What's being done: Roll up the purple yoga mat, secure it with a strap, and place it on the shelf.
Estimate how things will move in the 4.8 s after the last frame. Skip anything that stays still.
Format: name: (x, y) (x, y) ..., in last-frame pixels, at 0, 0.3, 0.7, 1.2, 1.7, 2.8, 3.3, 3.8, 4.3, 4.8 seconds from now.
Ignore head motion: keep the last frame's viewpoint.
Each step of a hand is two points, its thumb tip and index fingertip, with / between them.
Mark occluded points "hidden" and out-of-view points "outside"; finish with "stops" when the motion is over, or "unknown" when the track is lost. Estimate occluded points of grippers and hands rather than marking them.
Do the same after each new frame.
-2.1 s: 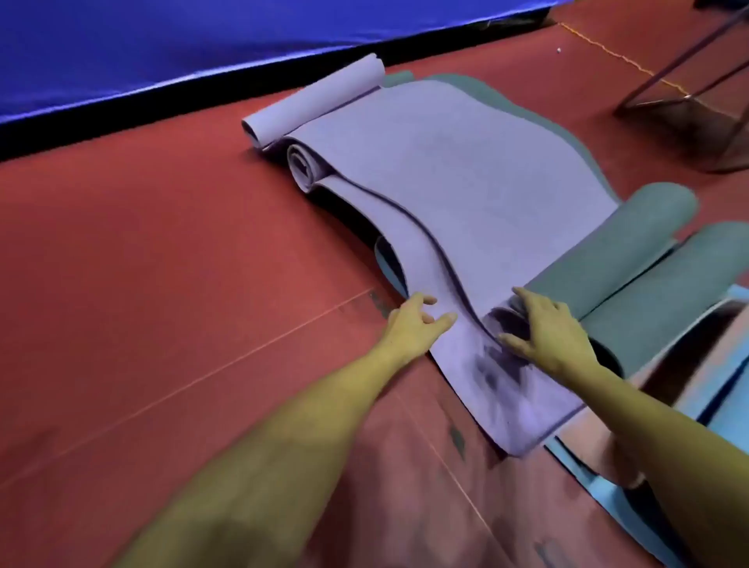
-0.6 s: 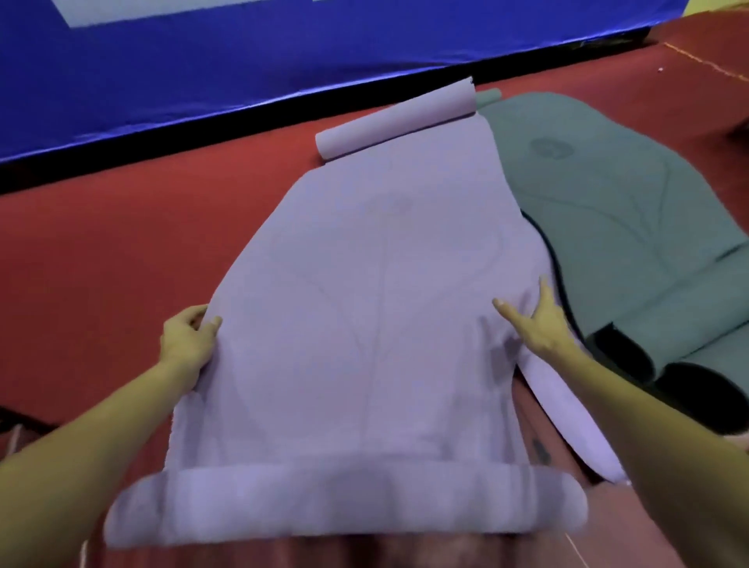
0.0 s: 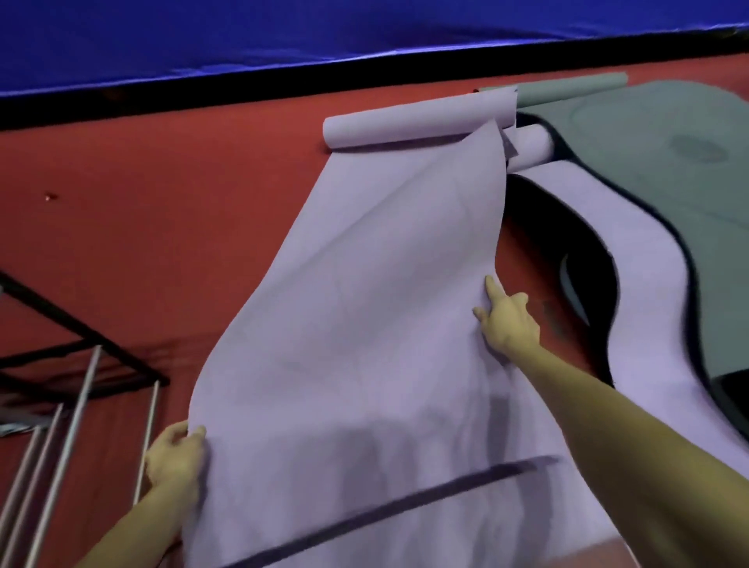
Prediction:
purple yoga mat: (374, 322) (408, 316) (351, 322) (371, 332) (383, 412) (389, 413) (375, 328) (389, 357) (398, 364) (391, 383)
left hand: (203, 432)/(199, 429) (262, 441)/(263, 440) (198, 478)/(195, 477) (222, 454)/(213, 454) outside outside (246, 486)/(249, 510) outside outside outside
right hand: (478, 307)/(492, 278) (551, 366)/(559, 358) (484, 337)/(482, 320) (506, 379)/(518, 356) outside/(501, 558) outside (503, 466)/(489, 438) outside/(486, 559) outside outside

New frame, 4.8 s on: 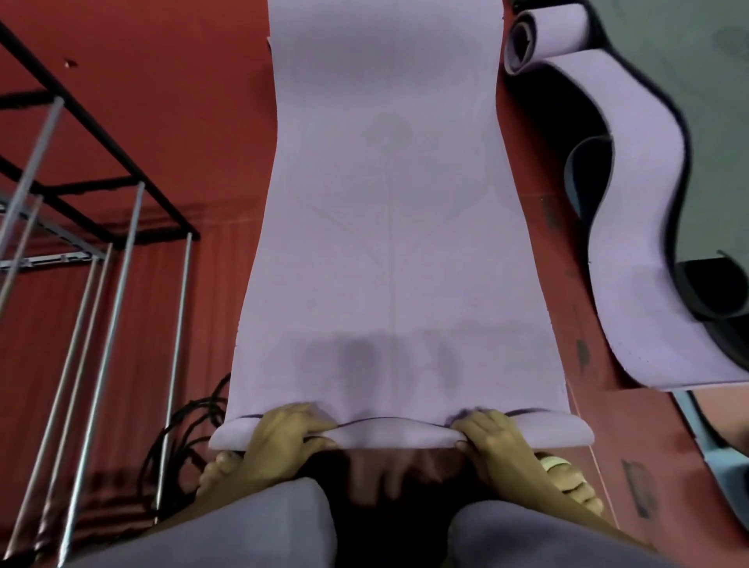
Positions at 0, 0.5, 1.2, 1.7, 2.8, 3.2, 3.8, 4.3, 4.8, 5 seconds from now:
purple yoga mat: (390, 211) (394, 227) (390, 233) (390, 238) (390, 234) (390, 235) (396, 249) stops
left hand: (340, 439)/(340, 432) (335, 421)/(337, 416) (343, 422)/(322, 426) (343, 416)/(309, 409) (317, 419)/(318, 392) (314, 413)/(311, 388) (322, 424)/(323, 410) (321, 422)/(320, 414) (321, 443)/(319, 411) (322, 419)/(323, 395)
right hand: (459, 445)/(452, 428) (460, 436)/(457, 423) (459, 431)/(466, 429) (458, 421)/(459, 422) (468, 408)/(473, 391) (480, 421)/(476, 389) (494, 424)/(488, 416) (491, 421)/(487, 418) (484, 441)/(494, 420) (485, 420)/(486, 401)

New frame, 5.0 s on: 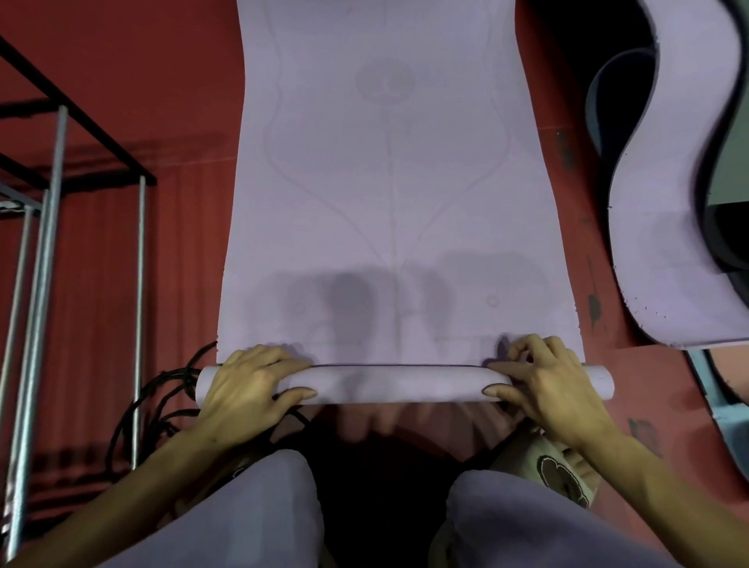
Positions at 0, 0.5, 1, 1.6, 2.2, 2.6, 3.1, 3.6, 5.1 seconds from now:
left hand: (310, 390)/(310, 362) (308, 373)/(310, 357) (309, 384)/(313, 349) (315, 390)/(318, 370) (318, 378)/(323, 365) (325, 381)/(325, 344) (320, 366)/(322, 343) (316, 374)/(319, 326) (315, 356)/(325, 333)
right hand: (490, 386)/(490, 364) (487, 363)/(492, 355) (493, 379)/(488, 341) (496, 387)/(482, 375) (492, 367)/(494, 358) (481, 380)/(493, 348) (478, 364)/(487, 340) (479, 351)/(488, 324) (486, 350)/(485, 324)

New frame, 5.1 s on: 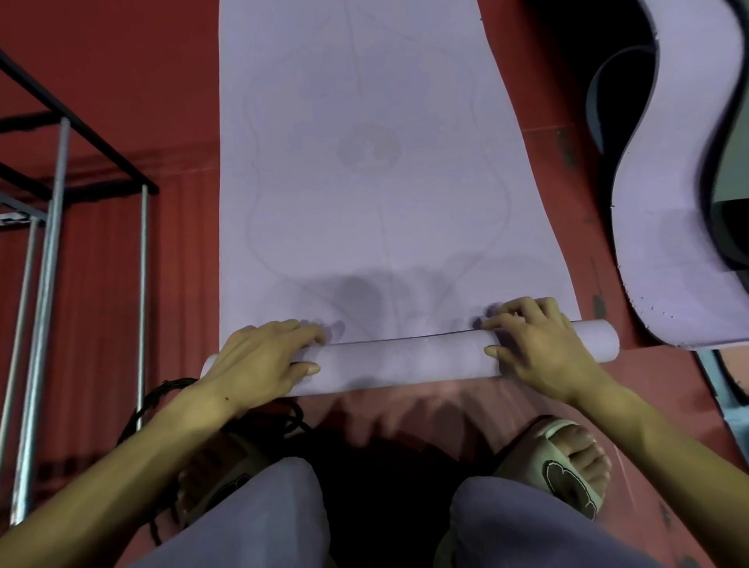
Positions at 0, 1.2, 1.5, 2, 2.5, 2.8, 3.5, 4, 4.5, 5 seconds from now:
purple yoga mat: (378, 205) (375, 196) (375, 197) (375, 193) (374, 192) (367, 198) (364, 206) (364, 205) stops
left hand: (315, 362)/(325, 338) (323, 345)/(316, 319) (323, 338)/(313, 309) (335, 348)/(313, 304) (332, 341)/(317, 301) (314, 356)/(301, 318) (313, 357)/(320, 330) (331, 365)/(316, 320) (330, 356)/(313, 316) (327, 344)/(308, 305)
right hand: (489, 353)/(487, 327) (479, 332)/(483, 305) (474, 324)/(476, 293) (482, 307)/(478, 290) (479, 338)/(481, 293) (474, 354)/(485, 316) (469, 344)/(471, 324) (475, 334)/(495, 317) (504, 364)/(511, 312) (507, 340)/(493, 295)

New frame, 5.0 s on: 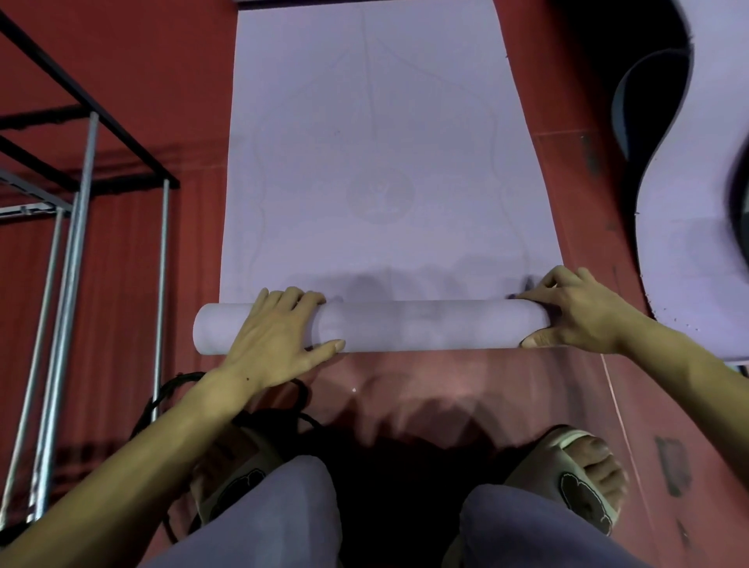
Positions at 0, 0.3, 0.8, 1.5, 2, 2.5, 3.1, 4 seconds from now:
purple yoga mat: (383, 199) (382, 198) (383, 195) (381, 188) (381, 183) (381, 189) (385, 210) (383, 200)
left hand: (342, 343)/(323, 303) (344, 342)/(322, 300) (343, 318)/(320, 288) (350, 309)/(314, 282) (335, 316)/(314, 271) (325, 328)/(324, 285) (321, 374)/(341, 306) (321, 312)/(328, 281)
right hand: (524, 346)/(511, 300) (524, 343)/(521, 294) (467, 335)/(477, 293) (473, 295)/(473, 270) (459, 309)/(474, 266) (463, 327)/(460, 285) (477, 376)/(452, 325) (488, 317)/(473, 300)

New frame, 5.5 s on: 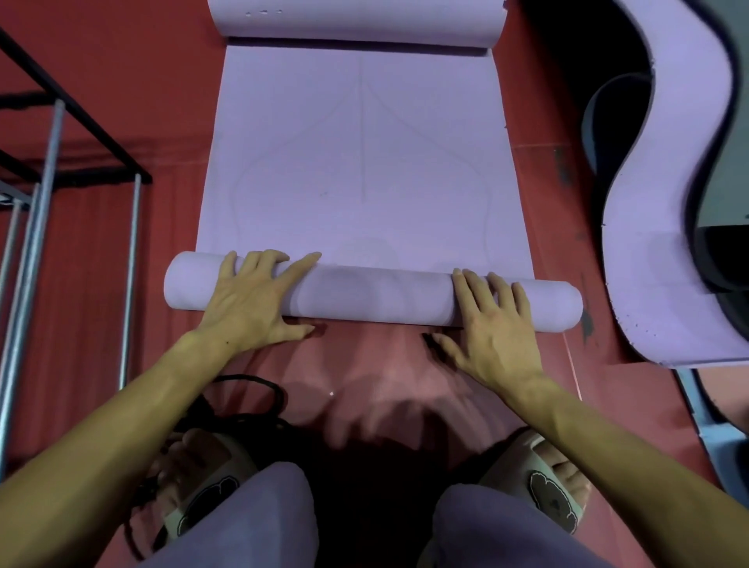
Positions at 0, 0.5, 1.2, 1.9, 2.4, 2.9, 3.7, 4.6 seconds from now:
purple yoga mat: (364, 187) (366, 182) (367, 223) (366, 208) (365, 203) (366, 198) (367, 191) (355, 237)
left hand: (316, 330)/(309, 255) (297, 314)/(293, 251) (295, 368)/(311, 308) (303, 298)/(317, 281) (313, 285)/(318, 273) (321, 309)/(315, 254) (326, 301)/(304, 248) (306, 361)/(317, 293)
right hand: (434, 333)/(464, 275) (434, 317)/(461, 272) (447, 375)/(447, 325) (454, 307)/(441, 293) (427, 340)/(442, 294) (434, 316)/(443, 280) (427, 307)/(451, 264) (446, 369)/(426, 306)

